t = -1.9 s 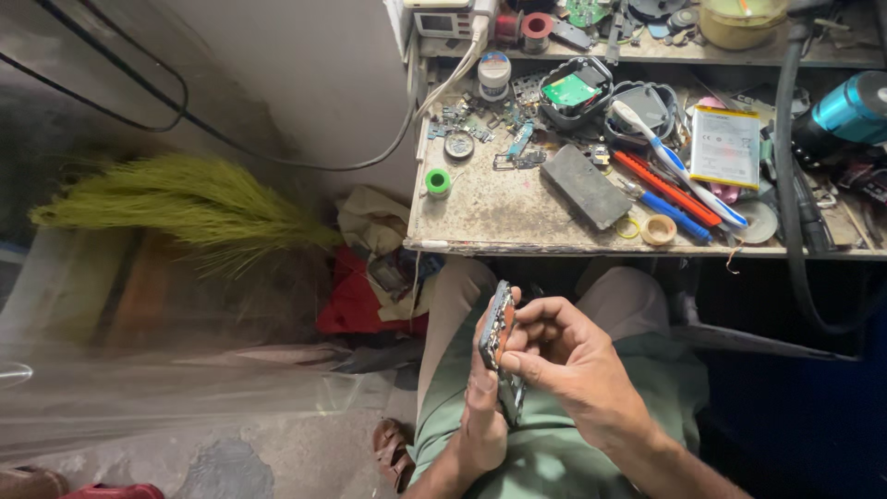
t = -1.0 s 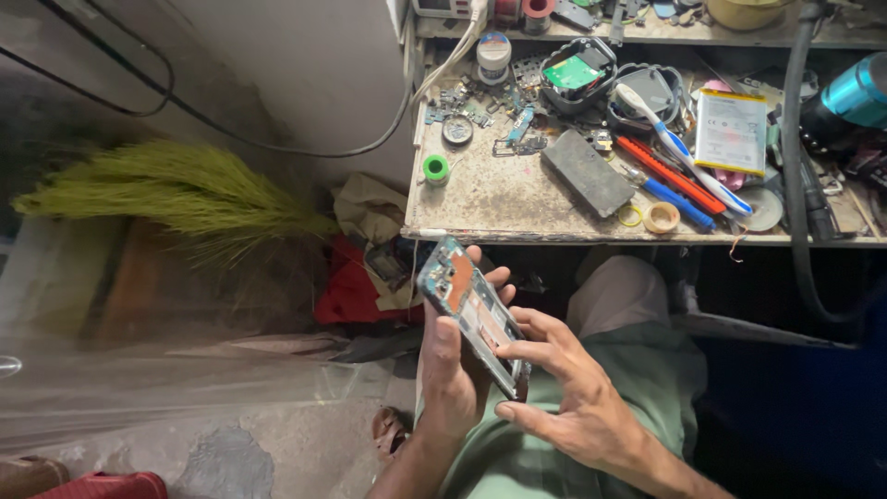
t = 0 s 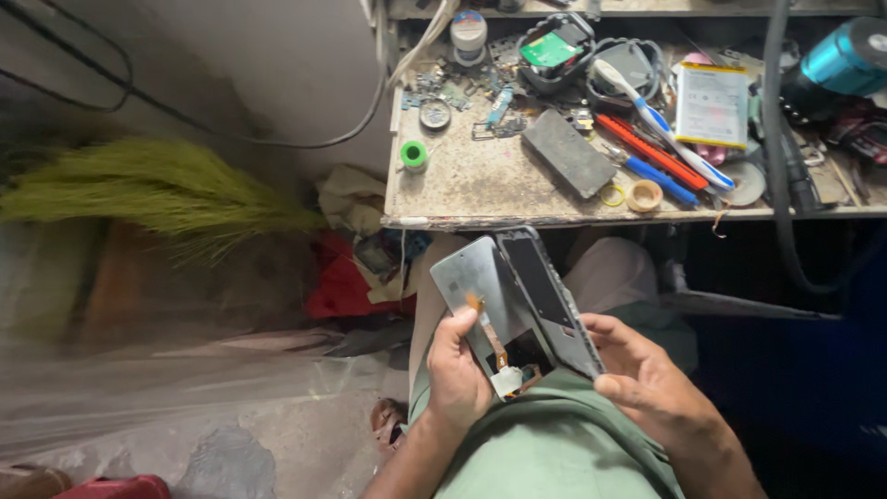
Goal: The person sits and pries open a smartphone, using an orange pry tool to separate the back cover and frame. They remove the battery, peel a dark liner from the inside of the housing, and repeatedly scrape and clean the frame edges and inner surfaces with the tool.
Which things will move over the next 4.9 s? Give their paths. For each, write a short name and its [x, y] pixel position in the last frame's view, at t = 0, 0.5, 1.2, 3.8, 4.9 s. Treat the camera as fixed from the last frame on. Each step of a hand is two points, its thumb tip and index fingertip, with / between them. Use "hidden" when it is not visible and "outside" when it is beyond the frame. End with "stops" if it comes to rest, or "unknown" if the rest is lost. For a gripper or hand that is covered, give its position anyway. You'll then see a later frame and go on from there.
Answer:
smartphone frame: [552, 305] [720, 161] [713, 119] [713, 119] [734, 149]
phone display panel with flex cable: [478, 308] [497, 341] [512, 332] hidden hidden
left hand: [463, 312]/[500, 271] [488, 328]/[515, 285] [480, 302]/[511, 299] [164, 161]/[136, 161] [415, 250]/[401, 223]
right hand: [601, 383]/[567, 325] [810, 221]/[719, 185] [682, 255]/[705, 223] [653, 311]/[647, 295] [783, 227]/[780, 233]

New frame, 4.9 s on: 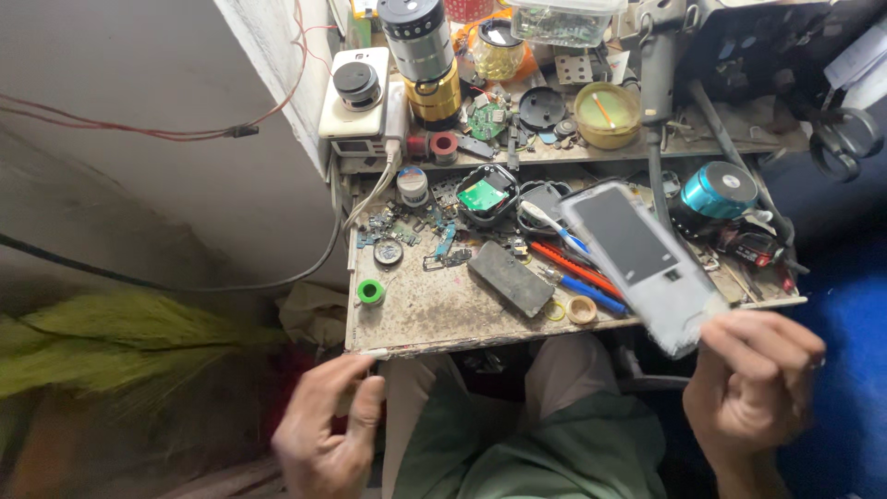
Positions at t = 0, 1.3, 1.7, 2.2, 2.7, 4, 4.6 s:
smartphone frame: [644, 269] [510, 389] [500, 392] [490, 374] [451, 337] [461, 335] [463, 332]
orange utility knife: [575, 269] [575, 269] [575, 269] [575, 269] [573, 259] [444, 407] [426, 402]
left hand: [378, 378]/[362, 352] [455, 432]/[455, 408] [454, 431]/[456, 404] [457, 400]/[448, 375] [408, 355]/[430, 348] [418, 356]/[436, 351] [422, 360]/[438, 354]
right hand: [701, 325]/[700, 334] [548, 372]/[537, 342] [541, 387]/[537, 356] [537, 362]/[529, 323] [596, 276]/[593, 257] [437, 380]/[427, 361] [421, 379]/[410, 357]

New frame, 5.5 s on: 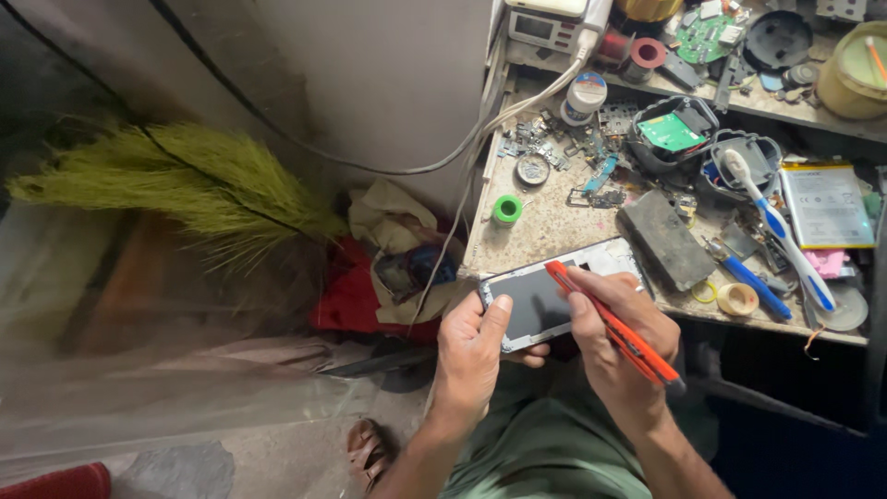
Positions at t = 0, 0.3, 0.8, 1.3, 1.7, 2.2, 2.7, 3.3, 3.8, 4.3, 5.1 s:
smartphone frame: [557, 294] [544, 300] [542, 301] [547, 298] [551, 295] [547, 298] [544, 296] [532, 289] [528, 290] [526, 290] [538, 281]
orange utility knife: [614, 324] [671, 339] [677, 325] [631, 333] [643, 324] [622, 232] [621, 224] [609, 222] [781, 248] [782, 275] [563, 335]
left hand: [502, 297]/[526, 295] [493, 310]/[509, 305] [489, 308]/[503, 303] [493, 302]/[508, 300] [497, 301]/[511, 297] [500, 305]/[512, 296] [501, 307]/[510, 296] [492, 303]/[499, 288] [481, 305]/[491, 294] [476, 301]/[488, 291] [485, 294]/[498, 289]
right hand: [578, 295]/[576, 273] [667, 334]/[636, 291] [685, 326]/[664, 295] [624, 329]/[619, 299] [632, 311]/[630, 291] [578, 244]/[608, 222] [602, 235]/[614, 210] [586, 227]/[600, 208] [732, 242]/[752, 242] [753, 278]/[764, 267] [548, 324]/[538, 295]

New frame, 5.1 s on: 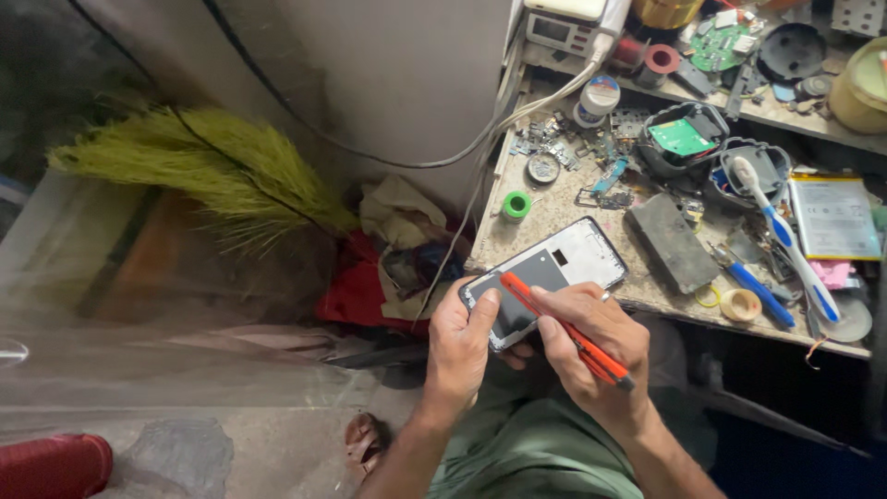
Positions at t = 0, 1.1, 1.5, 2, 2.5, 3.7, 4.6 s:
orange utility knife: [565, 330] [599, 311] [626, 296] [635, 287] [637, 288] [638, 290] [627, 292]
right hand: [551, 321]/[543, 293] [584, 295]/[577, 274] [608, 279]/[602, 258] [616, 269]/[617, 249] [620, 271]/[622, 247] [620, 272]/[621, 250] [606, 275]/[606, 255]

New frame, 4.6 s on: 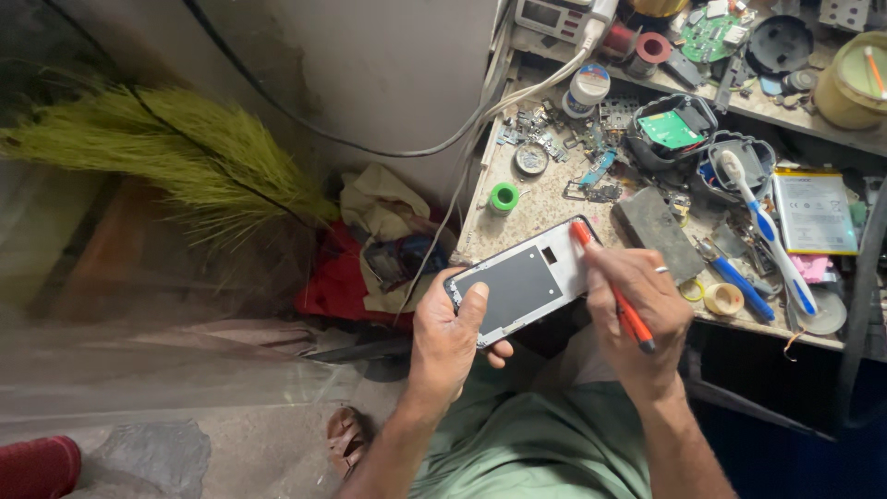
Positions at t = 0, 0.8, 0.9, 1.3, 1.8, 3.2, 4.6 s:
orange utility knife: [613, 286] [658, 287] [650, 285] [628, 284] [623, 284] [602, 293] [529, 334]
right hand: [593, 269]/[592, 249] [669, 284]/[648, 247] [653, 284]/[642, 249] [620, 280]/[620, 252] [609, 280]/[606, 255] [596, 288]/[591, 262] [520, 331]/[508, 304]

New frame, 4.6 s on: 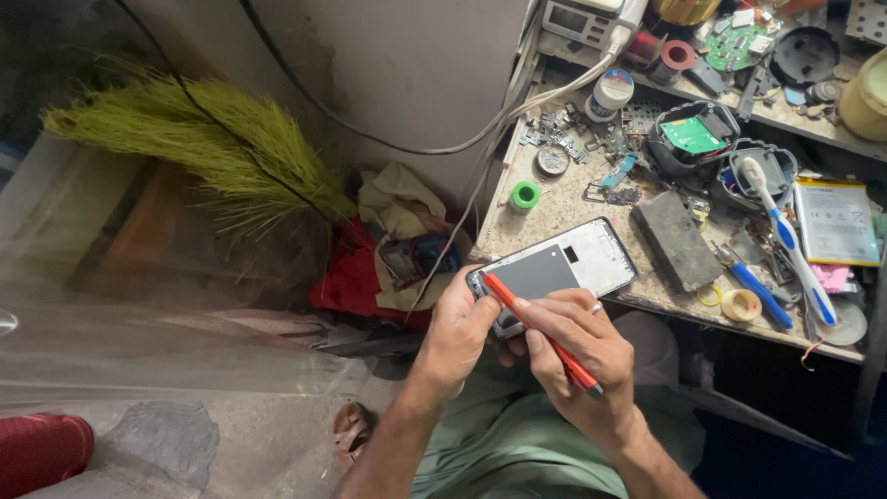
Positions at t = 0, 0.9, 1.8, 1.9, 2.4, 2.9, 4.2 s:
orange utility knife: [543, 333] [542, 335] [552, 332] [529, 342] [575, 321] [581, 317] [566, 322]
right hand: [533, 329]/[523, 302] [530, 328]/[520, 302] [542, 327]/[538, 299] [529, 335]/[524, 308] [572, 314]/[564, 288] [575, 310]/[567, 285] [561, 312]/[554, 286]

